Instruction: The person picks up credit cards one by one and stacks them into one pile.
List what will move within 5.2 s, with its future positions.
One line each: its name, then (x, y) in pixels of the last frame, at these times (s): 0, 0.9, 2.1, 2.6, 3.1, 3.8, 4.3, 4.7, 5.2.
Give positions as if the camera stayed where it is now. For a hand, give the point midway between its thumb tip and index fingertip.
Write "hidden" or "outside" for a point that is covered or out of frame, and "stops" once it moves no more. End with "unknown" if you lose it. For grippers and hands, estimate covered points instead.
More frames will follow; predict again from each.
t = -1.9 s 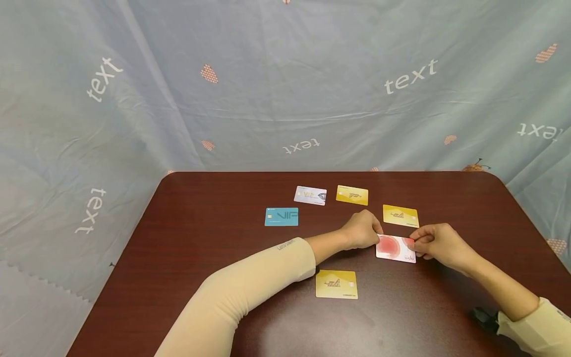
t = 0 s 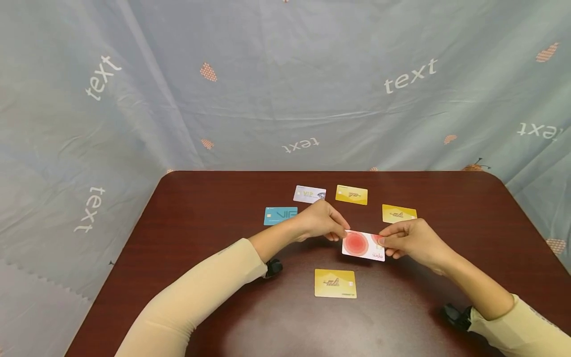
white card with red circles: (363, 246) (345, 262) (336, 282) stops
left hand: (335, 234) (317, 252) (307, 271) (306, 273) (306, 273) (305, 273) (296, 264) (280, 242) (263, 215)
right hand: (365, 240) (346, 256) (337, 273) (336, 275) (336, 275) (336, 275) (335, 263) (331, 243) (310, 220)

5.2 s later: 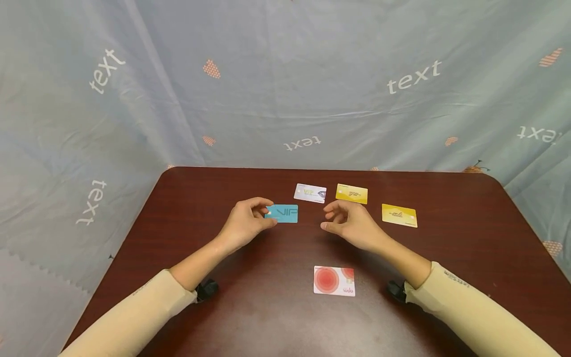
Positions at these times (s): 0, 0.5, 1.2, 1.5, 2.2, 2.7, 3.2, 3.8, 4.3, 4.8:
teal VIP card: (281, 213) (281, 213) (281, 213) (281, 213) (280, 213) (281, 212) (282, 214) (284, 213) (289, 218) (297, 226)
right hand: (311, 219) (292, 210) (282, 209) (282, 211) (282, 213) (282, 213) (283, 211) (286, 208) (292, 211) (301, 219)

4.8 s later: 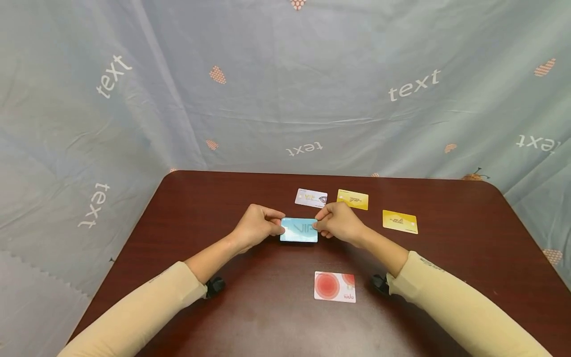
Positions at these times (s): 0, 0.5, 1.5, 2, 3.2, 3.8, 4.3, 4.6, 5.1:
teal VIP card: (299, 230) (308, 237) (325, 257) (333, 270) (335, 285) stops
left hand: (273, 224) (282, 230) (299, 249) (306, 262) (307, 276) stops
right hand: (302, 224) (312, 231) (329, 251) (336, 263) (338, 277) stops

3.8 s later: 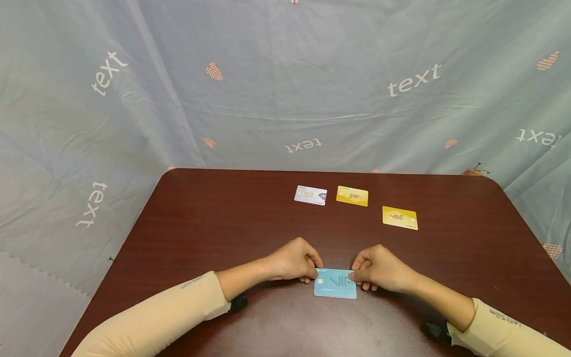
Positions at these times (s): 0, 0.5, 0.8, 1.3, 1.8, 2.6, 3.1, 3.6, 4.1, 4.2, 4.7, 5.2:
left hand: (306, 274) (306, 273) (307, 273) (307, 272) (314, 244) (350, 203) (364, 198) (373, 198) (375, 203) (376, 205) (375, 210) (375, 212)
right hand: (339, 276) (338, 276) (337, 276) (336, 274) (355, 254) (389, 221) (401, 204) (404, 202) (402, 210) (402, 212) (399, 216) (399, 218)

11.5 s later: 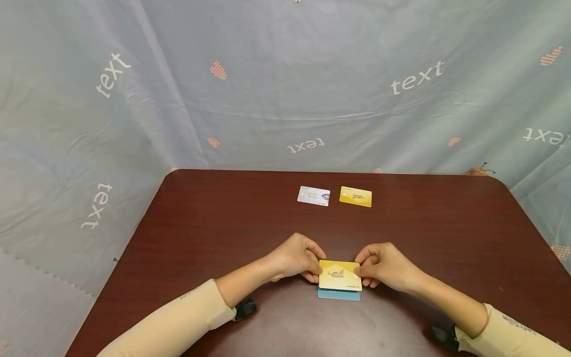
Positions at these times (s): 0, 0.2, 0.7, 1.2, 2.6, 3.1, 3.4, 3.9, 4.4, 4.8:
left hand: (313, 266) (312, 270) (311, 273) (310, 275) (309, 275) (306, 264) (299, 241) (292, 207) (282, 186) (286, 181)
right hand: (341, 269) (340, 273) (339, 276) (340, 277) (340, 277) (341, 264) (343, 245) (340, 222) (333, 202) (324, 193)

